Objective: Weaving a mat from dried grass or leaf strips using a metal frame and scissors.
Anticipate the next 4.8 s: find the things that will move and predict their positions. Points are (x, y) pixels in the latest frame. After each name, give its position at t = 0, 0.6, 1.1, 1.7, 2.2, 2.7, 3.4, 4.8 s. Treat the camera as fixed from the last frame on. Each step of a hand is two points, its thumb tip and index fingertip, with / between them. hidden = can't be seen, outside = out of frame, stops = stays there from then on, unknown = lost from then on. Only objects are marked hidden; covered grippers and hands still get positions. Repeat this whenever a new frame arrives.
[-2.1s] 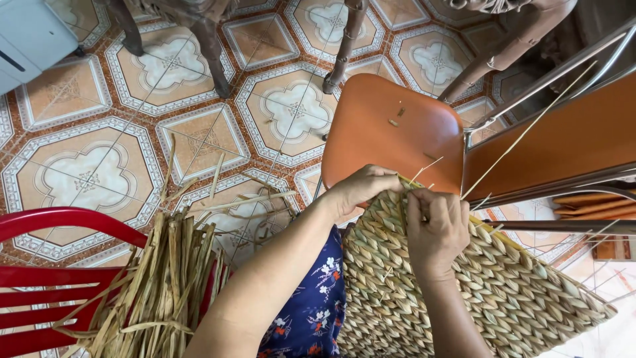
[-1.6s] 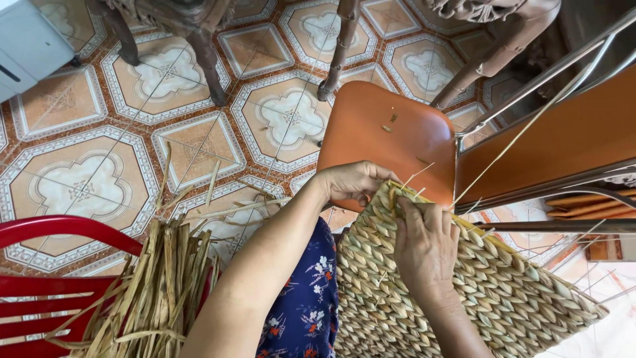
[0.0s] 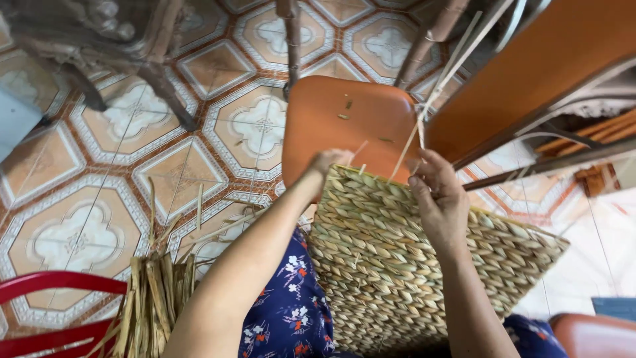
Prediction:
woven grass mat: (407, 259) (422, 287) (446, 294) (438, 283) (438, 309) (437, 304) stops
metal scissors: hidden outside outside outside (464, 296) (459, 287) stops
left hand: (348, 156)/(351, 162) (344, 188)/(348, 198) (365, 188)/(375, 185) (348, 203)/(352, 189) (405, 198)/(407, 190) (414, 178)/(411, 179) (425, 174)/(407, 172) (428, 160)/(427, 151)
right hand: (414, 183)/(423, 160) outside outside outside (463, 320)/(482, 304) (457, 312)/(474, 296) (463, 318)/(478, 302) (460, 317)/(475, 299)

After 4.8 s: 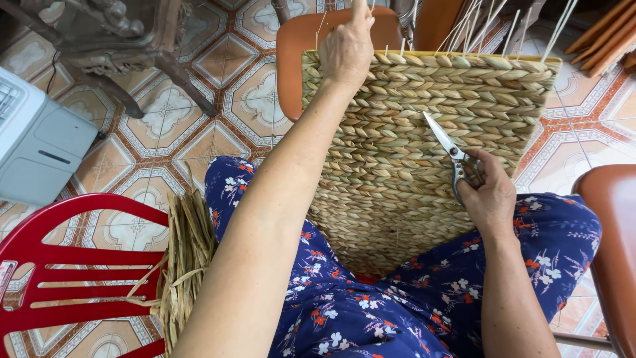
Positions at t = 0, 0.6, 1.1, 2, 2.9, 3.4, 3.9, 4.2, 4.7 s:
metal scissors: (456, 153) (455, 153) (454, 153) (456, 148) (456, 151) (456, 149) (455, 152) (463, 158) (579, 157)
left hand: (369, 16)/(364, 6) (439, 45)/(431, 34) (426, 38)/(419, 47) unknown
right hand: (459, 178)/(469, 151) (458, 179)/(470, 151) (457, 178)/(469, 152) (460, 174)/(472, 148) (461, 176)/(472, 150) (460, 174)/(473, 148) (459, 177)/(472, 151) (469, 183)/(481, 155) (560, 192)/(595, 156)

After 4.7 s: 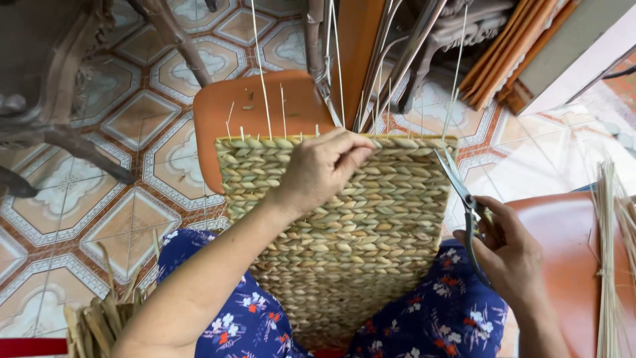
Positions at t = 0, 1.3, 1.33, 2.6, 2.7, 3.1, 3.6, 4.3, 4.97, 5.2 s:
metal scissors: (469, 202) (505, 169) (502, 164) (453, 147) (450, 149) (449, 146) (455, 149) (415, 144) (411, 151) (405, 148)
bunch of thin pale sticks: hidden hidden hidden hidden hidden hidden (316, 42) (380, 86) (368, 85) (366, 87)
left hand: (370, 153)/(370, 149) (436, 116)/(431, 124) (441, 118)/(430, 127) (394, 117)/(392, 125) (401, 118)/(394, 125) (414, 122)/(406, 125) (340, 75)/(345, 86) (393, 122)/(379, 124) (378, 116)/(367, 121) (377, 116)/(368, 118)
right hand: (461, 233)/(481, 200) (503, 203)/(515, 166) (499, 200)/(510, 164) (460, 182)/(469, 149) (461, 182)/(466, 148) (459, 180)/(462, 146) (465, 188)/(468, 146) (423, 174)/(427, 141) (420, 183)/(425, 146) (413, 181)/(417, 147)

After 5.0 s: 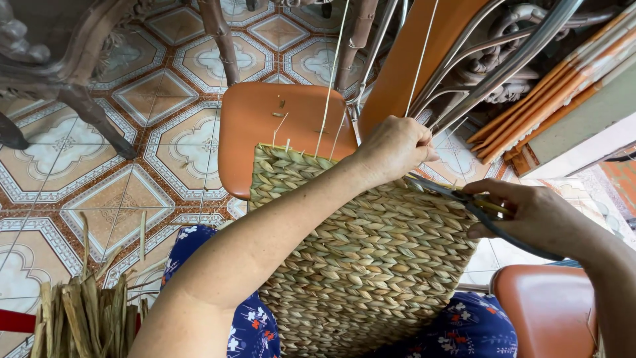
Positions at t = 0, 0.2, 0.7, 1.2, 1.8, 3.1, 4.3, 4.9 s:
metal scissors: (460, 197) (456, 193) (471, 189) (432, 177) (451, 180) (356, 165) (442, 115) (620, 191)
bunch of thin pale sticks: (437, 124) (435, 125) (393, 90) (407, 112) (386, 85) (323, 105) (385, 168) (301, 120)
left hand: (439, 156)/(426, 157) (439, 156)/(428, 155) (397, 110)/(387, 120) (408, 139)/(396, 143) (386, 106)/(382, 111) (310, 115)/(313, 125) (378, 183)/(385, 194) (367, 241)/(371, 237)
right hand: (466, 230)/(473, 194) (460, 227)/(466, 194) (470, 225)/(480, 190) (438, 213)/(445, 176) (452, 207)/(458, 174) (357, 197)/(367, 159) (410, 145)/(427, 112) (569, 220)/(588, 192)

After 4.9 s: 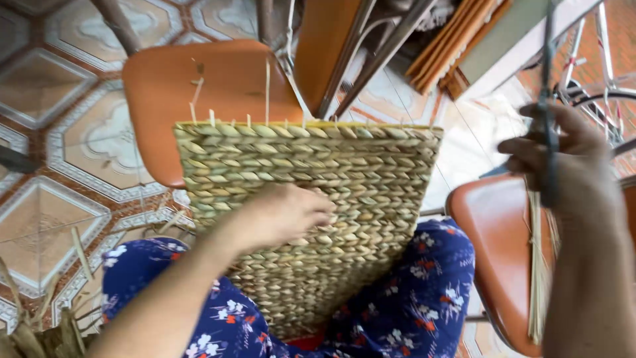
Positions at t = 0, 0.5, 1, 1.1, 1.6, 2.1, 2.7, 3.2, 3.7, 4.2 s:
metal scissors: (547, 109) (549, 225) (517, 178) (420, 169) (356, 138) (352, 135) (331, 138) (320, 135) (309, 132) (271, 143)
bunch of thin pale sticks: (217, 105) (128, 76) hidden hidden hidden hidden hidden hidden hidden hidden
left hand: (327, 219)/(330, 213) (136, 98)/(143, 90) (245, 106)/(243, 97) (266, 107)/(250, 92) (275, 112)/(268, 112) (271, 111)/(266, 110) (263, 105)/(256, 108) (262, 106)/(255, 107) (183, 99)/(184, 105) (206, 124)/(203, 122)
right hand: (508, 148)/(520, 116) (543, 240)/(552, 229) (501, 190)/(504, 160) (424, 208)/(428, 162) (368, 173)/(372, 136) (366, 169)/(367, 137) (341, 178)/(348, 133) (330, 170)/(335, 128) (324, 172)/(329, 125) (294, 176)/(285, 130)

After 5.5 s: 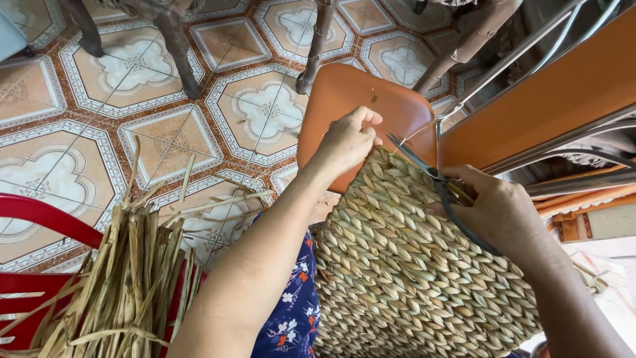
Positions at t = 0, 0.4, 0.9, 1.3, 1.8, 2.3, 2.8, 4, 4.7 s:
woven grass mat: (422, 273) (423, 268) (435, 275) (426, 286) (433, 280) (437, 282) (437, 285) (434, 287) (429, 279)
metal scissors: (434, 174) (496, 177) outside outside hidden hidden hidden hidden hidden
left hand: (366, 132)/(374, 122) (390, 148)/(390, 146) (399, 150)/(402, 153) (386, 153)/(389, 155) (396, 161)/(384, 166) (392, 157)/(394, 154) (388, 152)/(399, 156) (400, 164)/(400, 161) (394, 150)/(396, 157)
right hand: (429, 210)/(446, 175) (477, 212)/(494, 179) outside outside (437, 255)/(460, 221) (391, 212)/(405, 176) (391, 208)/(403, 163) (423, 227)/(434, 194) (385, 222)/(421, 178)

